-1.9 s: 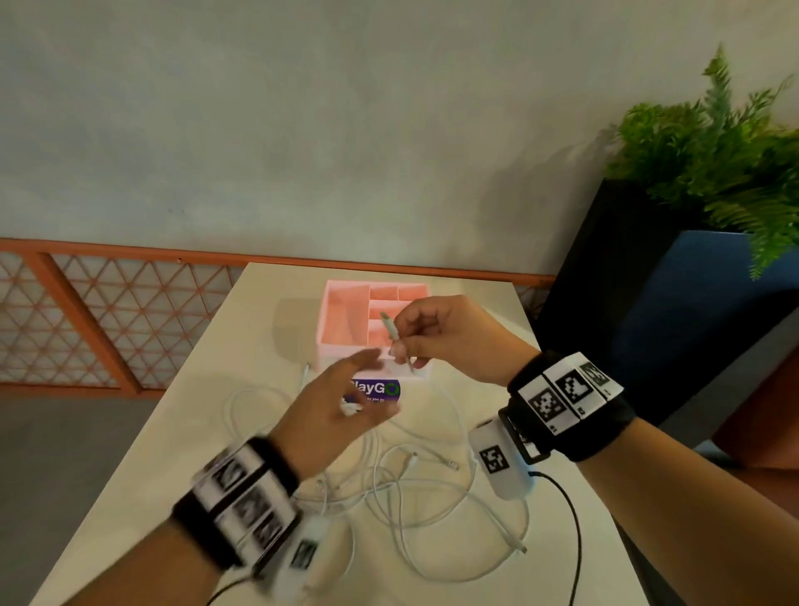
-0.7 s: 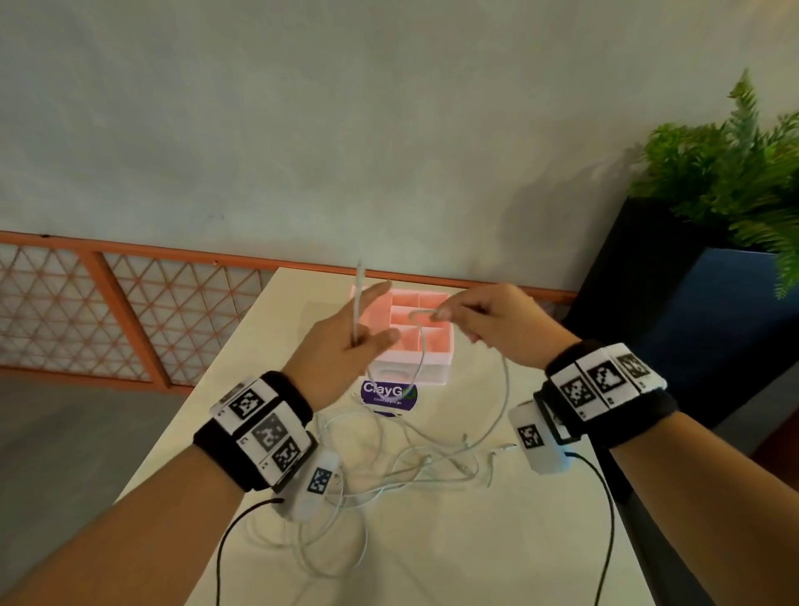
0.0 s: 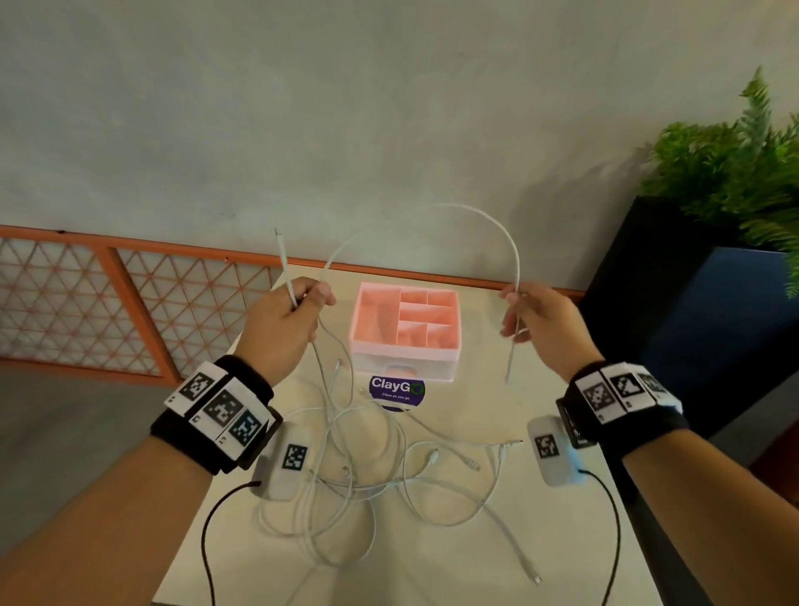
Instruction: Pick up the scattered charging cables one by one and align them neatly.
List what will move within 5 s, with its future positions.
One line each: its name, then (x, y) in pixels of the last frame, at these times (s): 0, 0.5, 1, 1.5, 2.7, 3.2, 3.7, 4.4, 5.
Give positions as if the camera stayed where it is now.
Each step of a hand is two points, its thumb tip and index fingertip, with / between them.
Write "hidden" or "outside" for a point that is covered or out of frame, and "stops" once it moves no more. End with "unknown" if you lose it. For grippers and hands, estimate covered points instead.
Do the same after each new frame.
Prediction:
bunch of white charging cables: (362, 444) (369, 458) (376, 452) (399, 437) (341, 414) (378, 420) (352, 421) (349, 411) (349, 401)
left hand: (321, 280)/(335, 301) (300, 293)/(323, 300) (321, 326)/(337, 321) (373, 323)/(396, 322) (275, 210)/(301, 228) (387, 320)/(379, 335) (340, 281)/(348, 290) (322, 242)/(334, 251) (301, 247)/(313, 258)
right hand: (513, 294)/(500, 300) (521, 437)/(527, 404) (514, 523)/(517, 534) (459, 350)/(447, 349) (418, 390)/(414, 395) (397, 329)/(393, 326) (401, 410)/(400, 425) (362, 384)/(356, 380) (398, 305)/(387, 297)

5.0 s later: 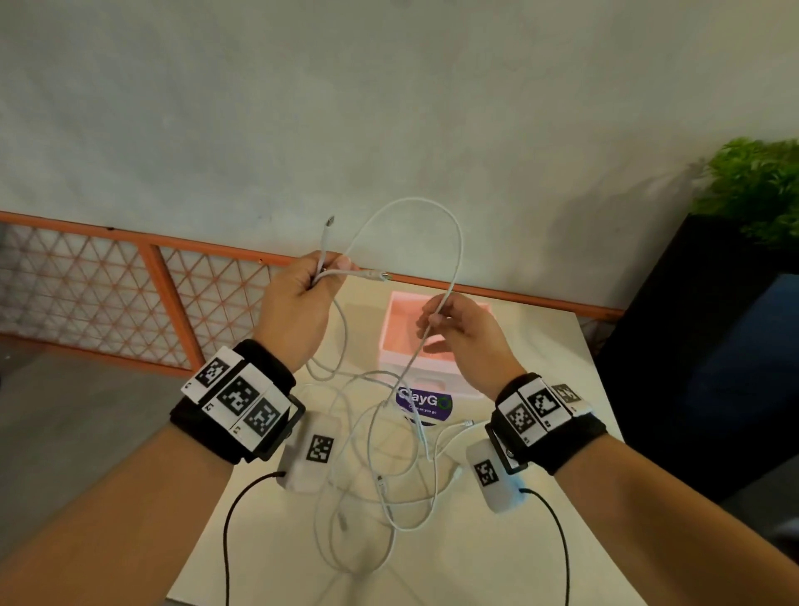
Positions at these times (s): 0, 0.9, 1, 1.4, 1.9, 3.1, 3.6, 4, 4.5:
bunch of white charging cables: (385, 419) (376, 443) (376, 441) (379, 441) (377, 433) (389, 443) (388, 454) (390, 450) (415, 462)
left hand: (345, 260)/(357, 271) (339, 258)/(343, 250) (331, 254)/(335, 241) (334, 231)/(345, 271) (257, 219)/(268, 261) (366, 296)/(361, 291) (342, 288)/(329, 324) (343, 285)/(352, 337) (391, 299)/(400, 329)
right hand: (437, 321)/(427, 313) (538, 410)/(523, 402) (565, 420)/(565, 401) (357, 416)/(368, 339) (486, 412)/(485, 421) (569, 357)/(565, 335) (522, 498)/(514, 461) (533, 512)/(533, 483) (528, 433)/(508, 428)

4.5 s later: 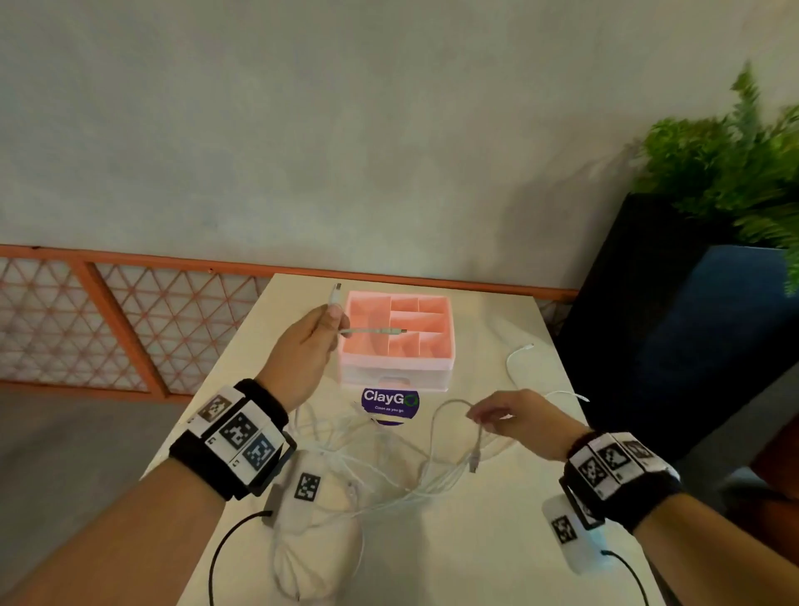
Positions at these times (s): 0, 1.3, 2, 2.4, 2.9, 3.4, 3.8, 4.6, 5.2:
bunch of white charging cables: (375, 469) (360, 459) (328, 465) (351, 461) (347, 455) (350, 456) (329, 471) (293, 463) (351, 430)
left hand: (334, 303)/(347, 333) (378, 320)/(364, 326) (319, 311)/(293, 328) (315, 289)/(308, 328) (277, 272)/(280, 311) (311, 305)/(292, 304) (288, 316)/(290, 307) (252, 318)/(267, 332) (253, 257)/(265, 281)
right hand: (489, 423)/(469, 421) (377, 330)/(384, 294) (397, 397)/(384, 407) (401, 398)/(396, 403) (460, 351)/(449, 363) (528, 329)/(510, 326) (443, 476)/(438, 474) (324, 516)/(315, 516) (444, 327)/(440, 337)

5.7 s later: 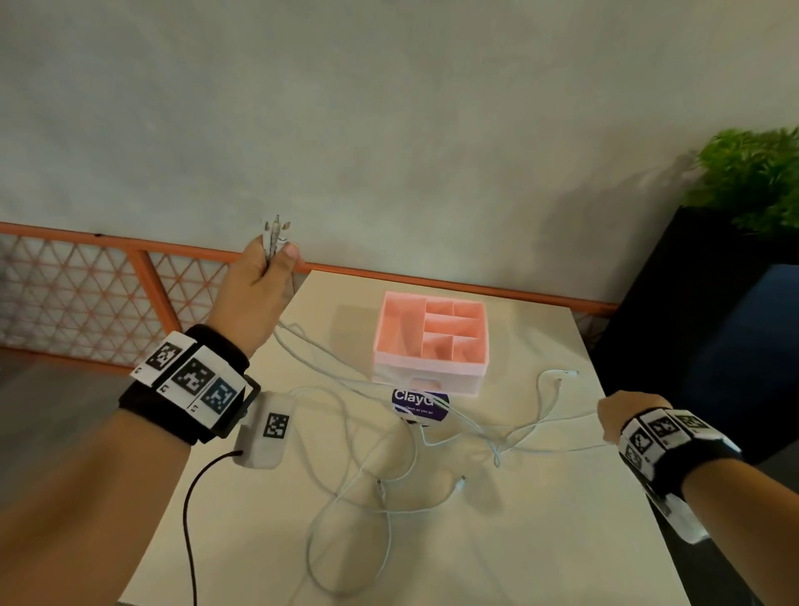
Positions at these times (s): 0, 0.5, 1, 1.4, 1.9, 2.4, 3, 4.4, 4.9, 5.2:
bunch of white charging cables: (393, 419) (426, 451) (416, 444) (417, 445) (403, 429) (402, 414) (405, 433) (393, 440) (373, 427) (369, 422)
left hand: (292, 242)/(300, 259) (401, 287)/(420, 308) (421, 294)/(434, 322) (448, 303)/(462, 304) (413, 279)/(436, 292) (373, 251)/(396, 263) (308, 205)/(328, 214) (298, 246)/(319, 256) (291, 255)/(312, 264) (293, 258)/(314, 265)
right hand: (604, 431)/(608, 422) (481, 314)/(471, 306) (426, 321)/(440, 308) (433, 344)/(467, 317) (389, 350)/(394, 351) (408, 342)/(414, 366) (537, 404)/(526, 418) (551, 377)/(558, 337) (462, 503)/(440, 488) (473, 492)/(465, 483)

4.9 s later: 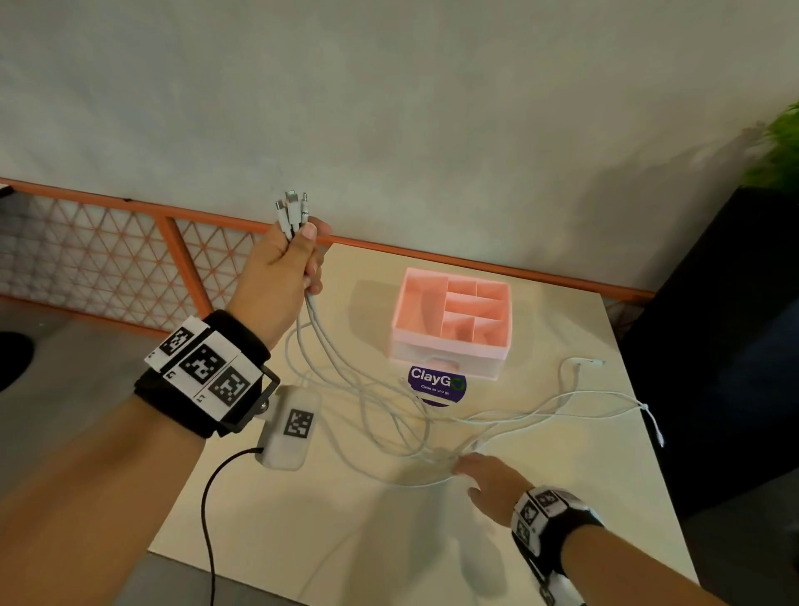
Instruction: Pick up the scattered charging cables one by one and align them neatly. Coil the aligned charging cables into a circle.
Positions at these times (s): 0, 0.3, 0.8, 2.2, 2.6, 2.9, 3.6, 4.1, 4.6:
bunch of white charging cables: (387, 406) (383, 401) (401, 412) (424, 383) (404, 341) (383, 343) (436, 341) (419, 454) (417, 344)
left hand: (309, 223)/(330, 234) (311, 226)/(333, 235) (349, 235)/(367, 252) (445, 258)/(454, 259) (427, 223)/(425, 234) (295, 140)/(294, 142) (334, 182)/(337, 192) (411, 238)/(404, 271) (333, 198)/(351, 235)
right hand: (474, 485)/(452, 469) (486, 475)/(478, 466) (487, 400)/(487, 400) (419, 330)/(441, 313) (378, 358)/(378, 358) (463, 436)/(473, 445) (635, 274)/(608, 262) (471, 417)/(468, 339) (417, 369)/(435, 389)

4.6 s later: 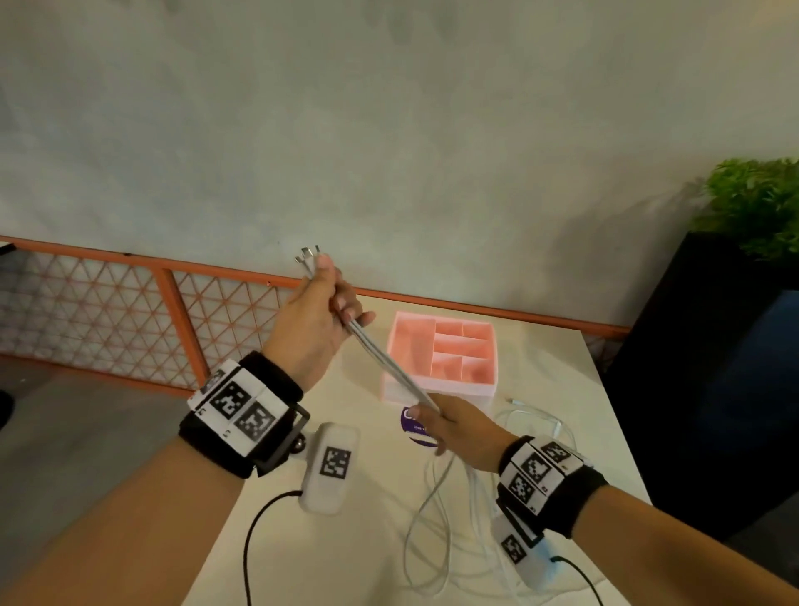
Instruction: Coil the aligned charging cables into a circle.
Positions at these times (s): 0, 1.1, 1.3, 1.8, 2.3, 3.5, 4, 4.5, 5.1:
bunch of white charging cables: (406, 381) (458, 340) (470, 333) (465, 299) (441, 376) (430, 361) (379, 384) (407, 423) (445, 382)
left hand: (330, 255)/(345, 286) (430, 384)/(403, 416) (411, 367)/(399, 396) (434, 357)/(427, 397) (472, 388)/(471, 386) (461, 326)/(442, 373) (379, 288)/(366, 331) (411, 344)/(395, 361) (486, 436)/(460, 418)
right hand: (407, 406)/(425, 425) (478, 303)/(500, 329) (493, 332)/(512, 335) (504, 291)/(502, 321) (430, 357)/(427, 374) (402, 441)/(409, 422) (461, 483)/(479, 490) (469, 399)/(480, 405) (461, 311)/(462, 317)

